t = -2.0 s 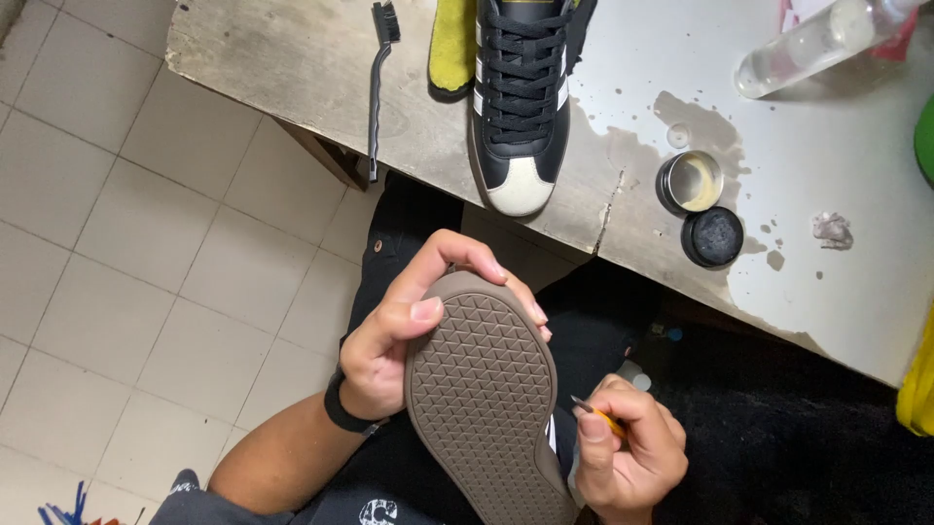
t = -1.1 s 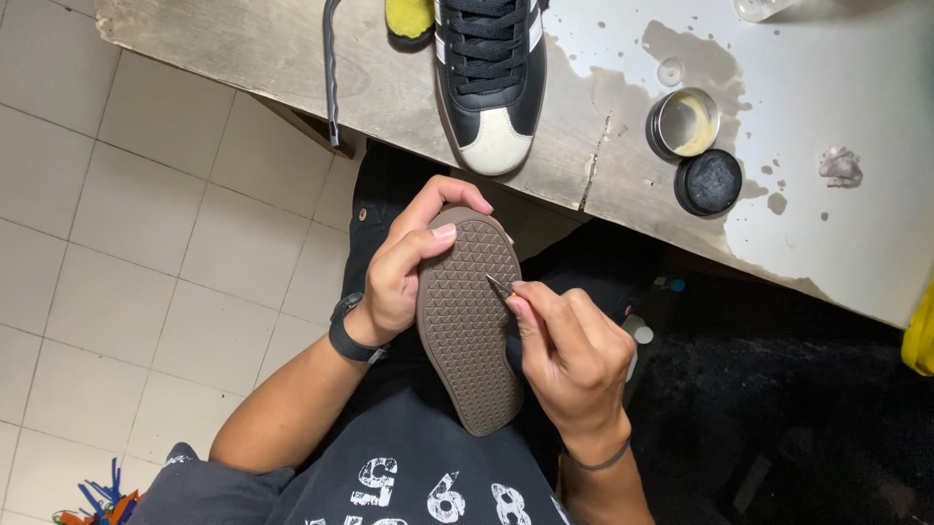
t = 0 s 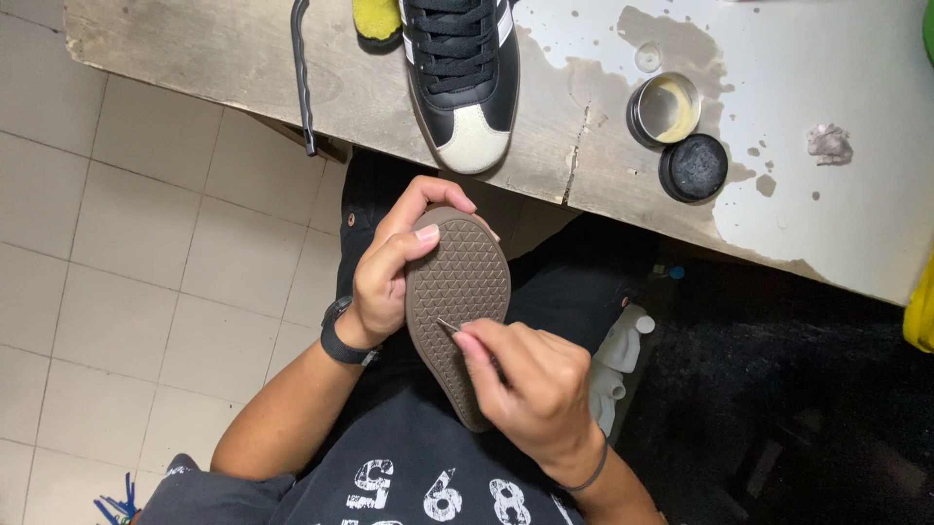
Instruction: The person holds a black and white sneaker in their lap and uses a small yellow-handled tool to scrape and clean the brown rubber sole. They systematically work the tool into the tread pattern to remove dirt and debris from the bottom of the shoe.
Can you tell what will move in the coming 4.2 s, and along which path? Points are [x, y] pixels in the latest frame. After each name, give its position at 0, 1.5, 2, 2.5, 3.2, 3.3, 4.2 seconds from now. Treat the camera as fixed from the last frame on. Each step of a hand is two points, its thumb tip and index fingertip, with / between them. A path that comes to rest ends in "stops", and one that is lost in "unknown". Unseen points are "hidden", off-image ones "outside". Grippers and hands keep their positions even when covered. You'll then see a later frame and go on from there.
black and white sneaker: [458, 314] [594, 193] [608, 64] [602, 86] stops
black and white sneaker: [458, 52] [458, 52] [458, 52] [464, 42] [496, 325] [489, 321] [427, 312]
small yellow-handled scraping tool: [454, 330] [684, 286] [675, 223] [661, 286] [619, 383] [598, 334] [511, 317]
left hand: [431, 231]/[466, 211] [611, 401]/[655, 408] [513, 83]/outside outside [442, 261]/[432, 290] [421, 267]/[438, 236] [359, 220]/[405, 169]
right hand: [465, 334]/[467, 334] [648, 330]/[644, 293] [618, 204]/[645, 217] [608, 248]/[637, 285] [466, 406]/[598, 366] [456, 374]/[570, 345] [508, 315]/[504, 295]

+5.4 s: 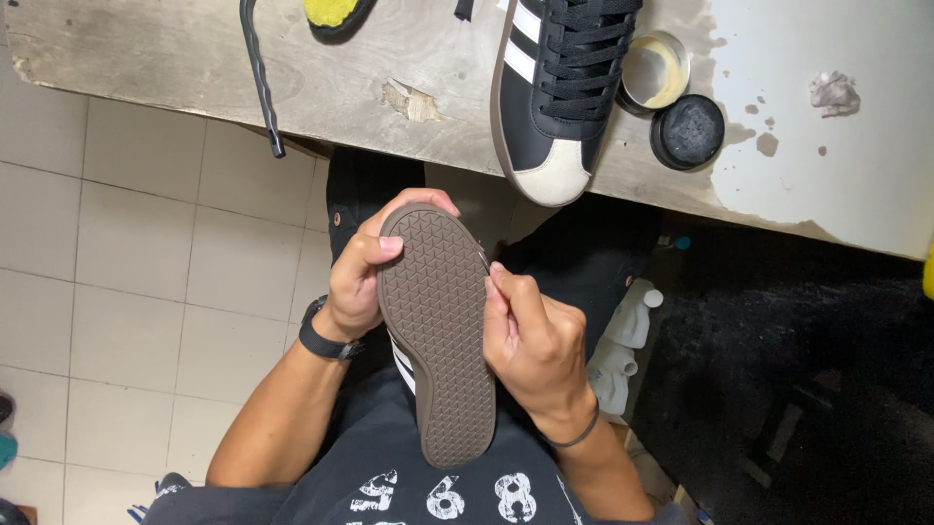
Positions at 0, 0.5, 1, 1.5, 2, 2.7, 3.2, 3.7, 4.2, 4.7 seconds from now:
black and white sneaker: [441, 335] [457, 344] [464, 348] [460, 297] [459, 319] [461, 347] [462, 351] [464, 375] [428, 358] [392, 374]
small yellow-handled scraping tool: [489, 267] [523, 294] [552, 352] [543, 366] [534, 348] [539, 334] [540, 354] [535, 306] [529, 283] [488, 332]
left hand: [394, 250]/[454, 205] [421, 252]/[476, 217] [417, 284]/[477, 246] [408, 268]/[469, 235] [414, 266]/[466, 235] [432, 275]/[482, 248] [429, 276]/[476, 246] [433, 284]/[491, 247] [429, 247]/[500, 223] [423, 302]/[472, 295]
right hand: [497, 280]/[492, 281] [511, 274]/[508, 275] [542, 343]/[548, 324] [534, 346]/[536, 338] [514, 324]/[522, 319] [522, 315]/[532, 307] [521, 333]/[529, 324] [520, 285]/[515, 291] [513, 257]/[507, 252] [474, 312]/[471, 314]

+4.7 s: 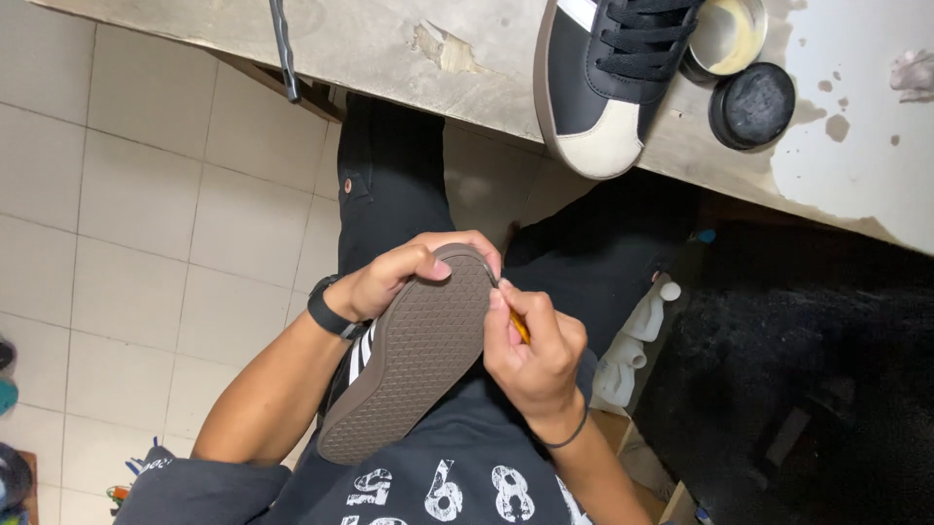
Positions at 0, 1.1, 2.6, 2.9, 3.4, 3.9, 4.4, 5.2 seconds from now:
black and white sneaker: [412, 354] [423, 329] [442, 362] [425, 340] [435, 343] [433, 348] [435, 350] [437, 363]
small yellow-handled scraping tool: [514, 316] [547, 357] [588, 373] [550, 327] [532, 296] [563, 316] [557, 314] [538, 295]
left hand: [448, 277]/[500, 275] [451, 271]/[506, 286] [466, 348]/[538, 345] [470, 279]/[517, 290] [473, 276]/[519, 282] [486, 284]/[536, 276] [485, 278]/[526, 285] [499, 300]/[554, 291]
right hand: [499, 294]/[497, 296] [528, 338]/[537, 330] [574, 367]/[578, 353] [541, 318]/[549, 312] [537, 301]/[542, 298] [545, 300]/[546, 292] [540, 299]/[545, 292] [550, 298]/[543, 305]

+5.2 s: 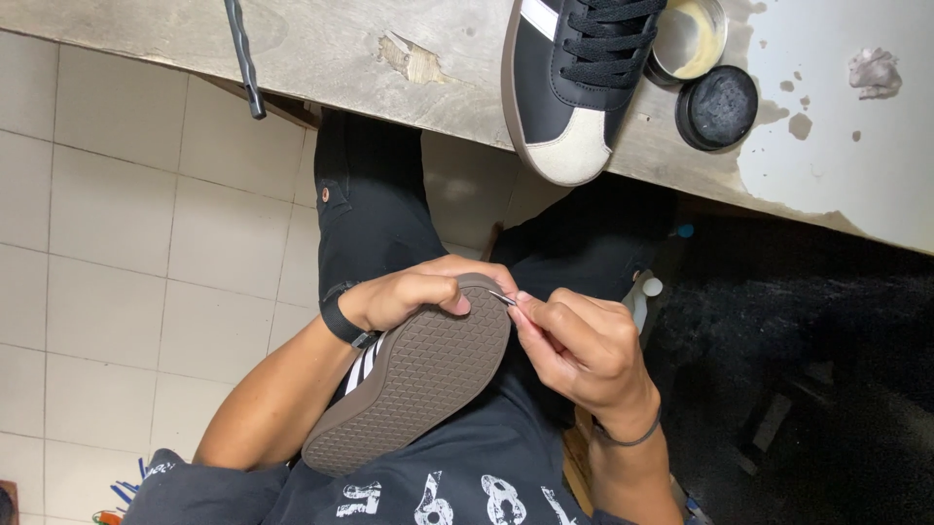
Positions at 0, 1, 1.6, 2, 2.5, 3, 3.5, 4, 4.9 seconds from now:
black and white sneaker: [413, 376] [413, 366] [381, 350] [326, 321] [329, 436] [405, 338] [419, 341] [421, 333] [434, 338]
small yellow-handled scraping tool: [511, 302] [508, 294] [457, 349] [546, 347] [570, 394] [520, 325] [466, 260] [419, 313] [451, 324]
left hand: [472, 309]/[529, 296] [466, 289]/[501, 291] [408, 253]/[444, 253] [215, 228]/[312, 177] [241, 479]/[407, 358] [324, 181]/[436, 200] [367, 180]/[456, 198] [378, 180]/[454, 198] [404, 191]/[472, 206]
right hand: [523, 305]/[516, 312] [518, 301]/[515, 305] [461, 359]/[483, 385] [530, 337]/[525, 328] [553, 397]/[553, 366] [505, 313]/[507, 296] [452, 241]/[450, 233] [426, 320]/[423, 311] [444, 322]/[437, 313]

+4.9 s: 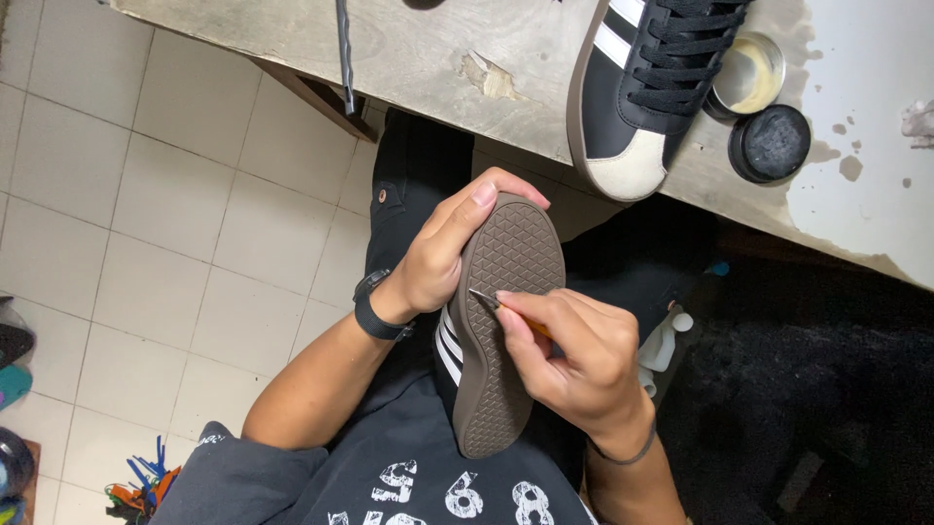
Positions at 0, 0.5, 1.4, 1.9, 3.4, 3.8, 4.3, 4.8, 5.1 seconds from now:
black and white sneaker: [496, 324] [504, 336] [497, 327] [505, 327] [471, 303] [475, 307] [484, 309] stops
small yellow-handled scraping tool: [514, 312] [557, 337] [521, 325] [535, 328] [589, 343] [534, 339] [471, 309] [502, 325] [493, 318]
left hand: [488, 186]/[542, 208] [493, 202]/[546, 219] [494, 194]/[543, 213] [502, 194]/[551, 213] [432, 188]/[483, 185] [444, 197]/[493, 192] [481, 207]/[529, 190] [483, 211]/[530, 194] [478, 195]/[525, 186]
right hand: [508, 309]/[502, 300] [540, 334]/[535, 333] [505, 318]/[499, 319] [514, 318]/[513, 322] [567, 332]/[574, 327] [519, 334]/[521, 321] [479, 316]/[470, 311] [484, 309]/[476, 301] [481, 305]/[476, 304]

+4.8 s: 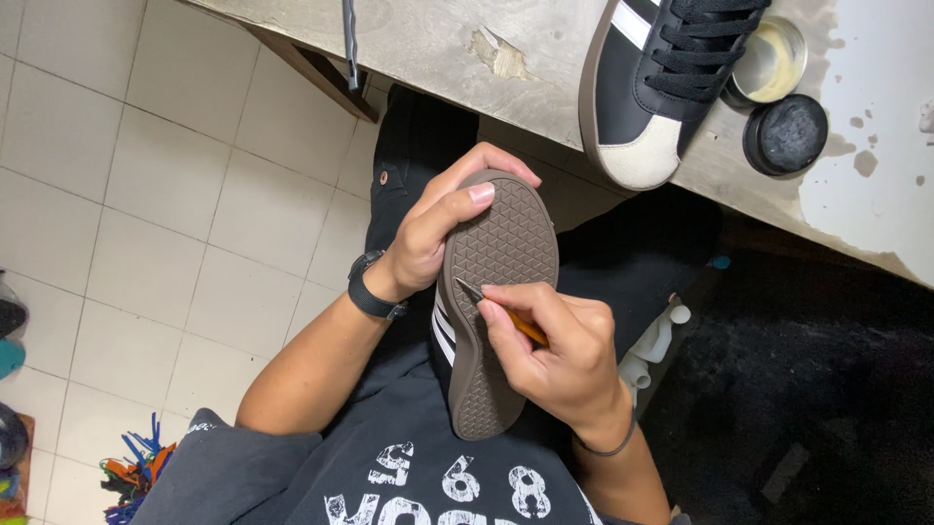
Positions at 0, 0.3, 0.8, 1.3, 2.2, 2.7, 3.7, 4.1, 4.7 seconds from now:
black and white sneaker: [489, 300] [491, 300] [492, 304] [448, 282] [451, 277] [458, 277] [426, 262] [419, 269] [570, 329]
small yellow-handled scraping tool: [506, 314] [497, 306] [540, 305] [545, 350] [521, 365] [512, 352] [598, 363] [673, 376] [794, 286]
left hand: [491, 195]/[540, 179] [486, 178]/[534, 170] [490, 184]/[538, 178] [408, 174]/[450, 161] [408, 172]/[449, 155] [426, 172]/[465, 157] [316, 145]/[376, 113] [217, 173]/[272, 105] [469, 334]/[476, 306]
right hand: [488, 297]/[480, 288] [484, 293]/[479, 291] [519, 274]/[514, 264] [521, 343]/[522, 337] [503, 359]/[506, 353] [495, 345]/[505, 357] [575, 347]/[571, 348] [640, 413]/[635, 391] [713, 262]/[749, 297]

